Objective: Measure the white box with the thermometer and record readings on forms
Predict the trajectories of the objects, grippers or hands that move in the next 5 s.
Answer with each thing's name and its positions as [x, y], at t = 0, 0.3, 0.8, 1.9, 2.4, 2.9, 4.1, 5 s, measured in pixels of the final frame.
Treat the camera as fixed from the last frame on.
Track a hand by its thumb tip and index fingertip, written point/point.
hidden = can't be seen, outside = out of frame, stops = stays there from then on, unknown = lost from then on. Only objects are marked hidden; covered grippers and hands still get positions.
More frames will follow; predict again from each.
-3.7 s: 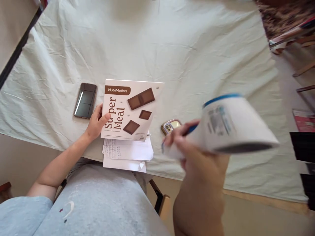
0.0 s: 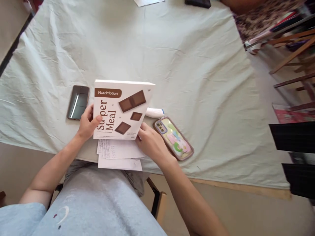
white Super Meal box: [122, 110] [120, 76] [118, 81] stops
black pen: hidden [121, 139] [120, 140] [128, 146] [126, 146] [125, 145] [130, 148] [126, 139]
left hand: [101, 116]/[100, 105] [99, 100]/[92, 77] [97, 97]/[88, 81] [112, 155]/[110, 155] [112, 155]/[111, 155] [112, 155]/[111, 155] [111, 156]/[112, 154] [98, 96]/[90, 72]
right hand: [138, 134]/[132, 134] [137, 134]/[131, 136] [136, 135]/[132, 136] [116, 141]/[121, 150] [116, 142]/[122, 151] [117, 142]/[122, 150] [128, 138]/[131, 144] [142, 144]/[134, 139]

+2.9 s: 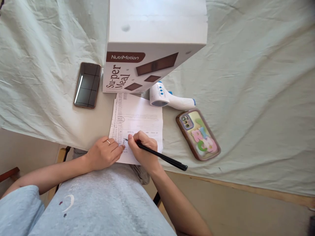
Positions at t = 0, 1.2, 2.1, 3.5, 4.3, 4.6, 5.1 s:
white Super Meal box: [152, 47] [152, 47] [148, 50] [141, 99] [145, 96] stops
white and blue infrared thermometer: [169, 98] [169, 98] [169, 98] hidden [140, 141] stops
black pen: [157, 154] [171, 162] [155, 142] [159, 153] stops
left hand: [123, 150]/[122, 149] [122, 151]/[123, 148] [112, 77]/[102, 39] [114, 100]/[110, 86] [118, 102]/[113, 88] [119, 100]/[112, 89] [118, 103]/[114, 89]
right hand: [130, 135]/[136, 146] [145, 133]/[148, 139] [161, 140]/[151, 133] unknown

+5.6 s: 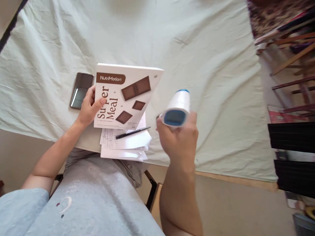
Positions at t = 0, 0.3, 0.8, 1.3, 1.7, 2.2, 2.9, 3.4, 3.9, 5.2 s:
white Super Meal box: [125, 97] [124, 96] [134, 85] [129, 70] [132, 66] stops
white and blue infrared thermometer: [176, 113] [152, 103] [157, 102] stops
black pen: [133, 132] [133, 132] [135, 124] [173, 143] [146, 130] [141, 134] [140, 135] [142, 137] [143, 138] [134, 135]
left hand: [106, 99]/[102, 89] [104, 99]/[101, 87] [107, 101]/[102, 80] [104, 82]/[106, 70] [113, 133]/[119, 132] [115, 143]/[115, 140] [115, 143]/[115, 141] [115, 143]/[115, 140] [115, 142]/[115, 140] [112, 140]/[117, 138]
right hand: [154, 121]/[161, 116] [157, 108]/[153, 98] [143, 123]/[136, 122] [144, 135]/[147, 136] [123, 127]/[123, 132] [121, 131]/[126, 138] [121, 130]/[126, 138] [122, 130]/[126, 137] [123, 130]/[128, 138] [138, 136]/[129, 132]

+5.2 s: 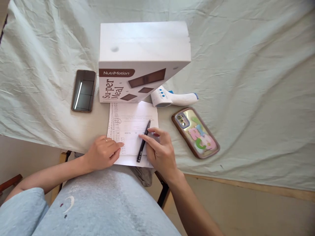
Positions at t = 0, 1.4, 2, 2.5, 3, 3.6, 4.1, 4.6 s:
white Super Meal box: [141, 63] [133, 105] [135, 105] [136, 106] [137, 103] [136, 103] [137, 103] [137, 108]
white and blue infrared thermometer: [170, 98] [170, 98] [232, 105] [137, 144] [138, 141] [139, 141] [140, 142] hidden
black pen: [144, 141] [141, 150] stops
left hand: [118, 147]/[123, 145] [100, 99]/[106, 89] [103, 107]/[108, 90] [103, 109]/[109, 91] [105, 110]/[111, 91] [105, 112]/[113, 94] [105, 111]/[112, 94] [105, 115]/[109, 89]
right hand: [148, 141]/[137, 136] [169, 125]/[166, 112] [182, 117]/[188, 110] [126, 151]/[131, 153] [126, 149]/[129, 149] [127, 149]/[131, 147] [129, 149]/[132, 148] unknown

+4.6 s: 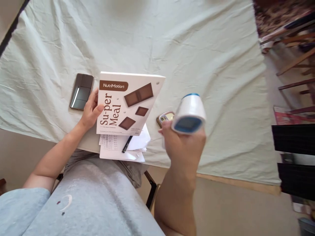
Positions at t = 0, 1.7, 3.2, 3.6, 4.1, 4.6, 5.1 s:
white Super Meal box: [127, 104] [125, 63] stops
black pen: [127, 144] [149, 151] [138, 138] [139, 137] [138, 137] [142, 136] [132, 133]

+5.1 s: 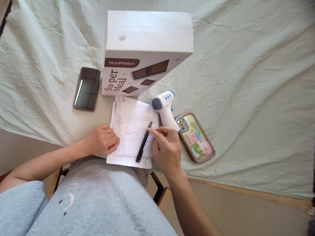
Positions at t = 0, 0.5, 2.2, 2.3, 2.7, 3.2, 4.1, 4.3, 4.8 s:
white Super Meal box: [145, 54] [139, 57] [136, 110] stops
white and blue infrared thermometer: [165, 109] [165, 109] [247, 129] [207, 159] [137, 151] [137, 152] [139, 153] [200, 146] [166, 108]
black pen: [144, 142] [141, 154] stops
left hand: [119, 140]/[118, 141] [114, 85]/[108, 45] [106, 106]/[111, 88] [106, 106]/[112, 88] [107, 107]/[112, 88] [108, 108]/[113, 89] [107, 107]/[112, 89] [108, 108]/[112, 88] [105, 107]/[111, 88]
right hand: [157, 137]/[145, 129] [151, 147]/[140, 140] [192, 138]/[197, 128] [175, 167]/[167, 150] [128, 162]/[127, 162] [127, 162]/[130, 168] [131, 165]/[132, 170] [169, 150]/[166, 154] [155, 112]/[162, 112]

